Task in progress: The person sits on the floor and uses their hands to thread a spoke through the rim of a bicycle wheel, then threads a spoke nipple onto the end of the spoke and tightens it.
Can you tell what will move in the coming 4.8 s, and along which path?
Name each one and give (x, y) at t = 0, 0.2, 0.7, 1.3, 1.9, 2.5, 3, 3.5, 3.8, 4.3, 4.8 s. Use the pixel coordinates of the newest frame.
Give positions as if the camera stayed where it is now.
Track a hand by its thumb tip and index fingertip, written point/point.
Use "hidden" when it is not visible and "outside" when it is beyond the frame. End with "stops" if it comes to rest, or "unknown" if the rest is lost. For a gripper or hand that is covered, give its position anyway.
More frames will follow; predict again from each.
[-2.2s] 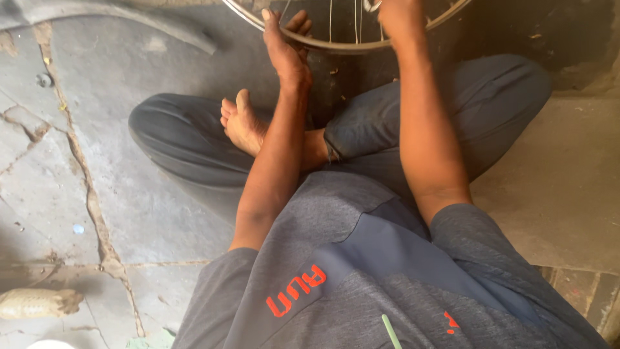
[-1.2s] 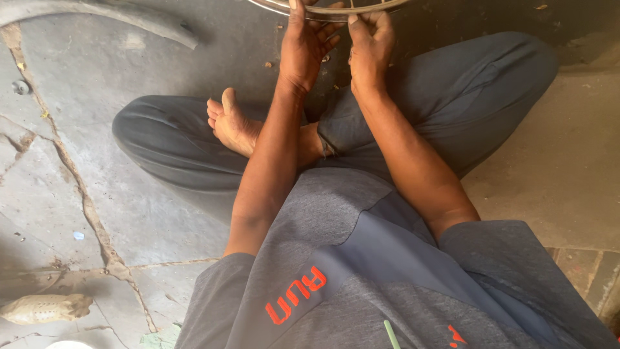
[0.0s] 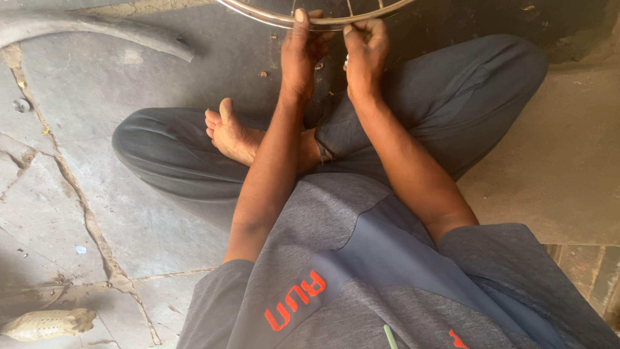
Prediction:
round metal spoke wrench: (346, 64) (349, 61) (356, 52) (351, 56) (349, 57) stops
left hand: (300, 17)/(322, 13) (265, 13)/(289, 5) (280, 28)/(267, 29) (261, 19)/(260, 19) (258, 20)/(260, 23) (262, 24)/(254, 19) (259, 21)/(255, 18) (259, 24)/(250, 19) (258, 22)/(255, 20) (257, 25)/(251, 21) (260, 24)/(248, 18)
right hand: (350, 29)/(354, 28) (329, 33)/(330, 32) (373, 6)/(362, 17) (361, 10)/(351, 18) (357, 12)/(349, 27) (355, 13)/(344, 21) (355, 14)/(344, 24) stops

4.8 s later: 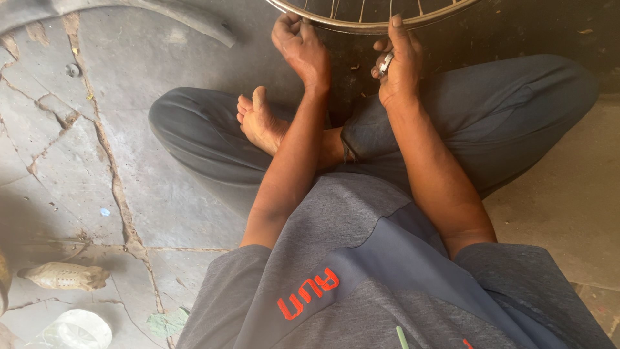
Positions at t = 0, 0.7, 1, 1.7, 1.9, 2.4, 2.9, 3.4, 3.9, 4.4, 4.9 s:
left hand: (303, 19)/(293, 13) (303, 18)/(299, 15) (302, 18)/(299, 18) (303, 19)/(304, 20) (304, 19)/(295, 15) (304, 20)/(299, 18) stops

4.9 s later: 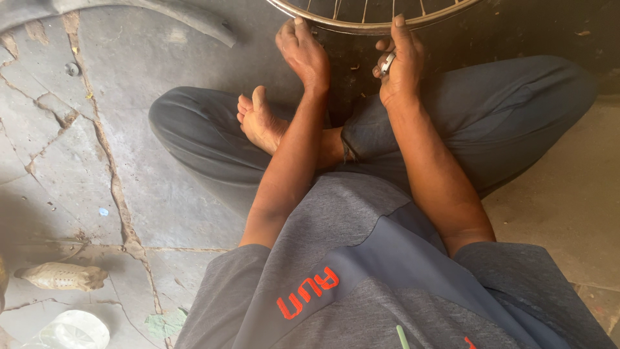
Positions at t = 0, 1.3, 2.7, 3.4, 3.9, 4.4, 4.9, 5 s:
spoked bicycle wheel: (370, 13) (370, 11) outside outside outside outside outside outside
round metal spoke wrench: (387, 63) (388, 61) (391, 57) (374, 104) (379, 58) outside (368, 18) (368, 20)
left hand: (299, 19)/(301, 19) (303, 11)/(299, 13) (311, 14)/(291, 13) (307, 19)/(289, 21) (342, 17)/(348, 26) (343, 16)/(350, 24) (345, 22)/(352, 33) (345, 22)/(350, 36)
right hand: (401, 20)/(389, 28) (403, 18)/(390, 28) (405, 7)/(396, 16) (358, 72)/(352, 81) (388, 44)/(384, 35) outside (363, 7)/outside (363, 8)/outside

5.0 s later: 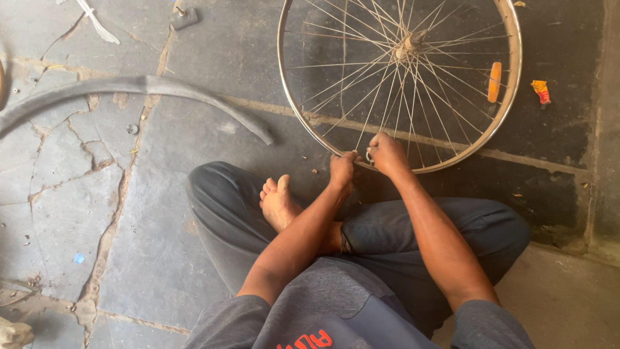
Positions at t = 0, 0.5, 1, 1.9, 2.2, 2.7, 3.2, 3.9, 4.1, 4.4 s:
left hand: (355, 151)/(356, 159) (352, 150)/(355, 155) (352, 150)/(350, 151) (351, 145)/(352, 151) (350, 141)/(347, 147) stops

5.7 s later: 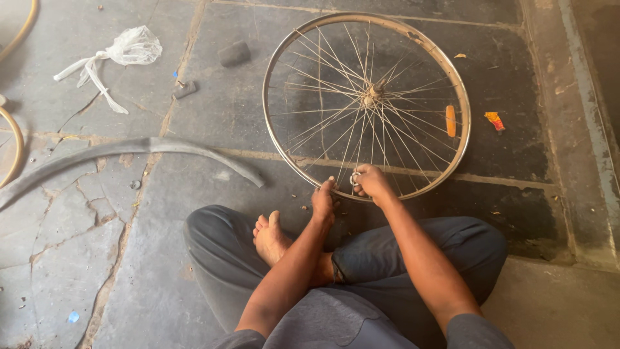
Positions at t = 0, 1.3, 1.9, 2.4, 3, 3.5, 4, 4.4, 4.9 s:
spoked bicycle wheel: (370, 99) (370, 105) (357, 200) (358, 203) (367, 119) (359, 105) stops
round metal spoke wrench: (356, 179) (359, 181) (351, 189) (345, 195) (340, 182) (337, 190) stops
left hand: (331, 178)/(334, 182) (335, 185)/(329, 182) (327, 184)/(323, 188) (328, 187)/(330, 193) (319, 177)/(315, 180) (319, 182)/(316, 186) (318, 178)/(314, 185) (318, 181)/(322, 188) (316, 178)/(315, 185)

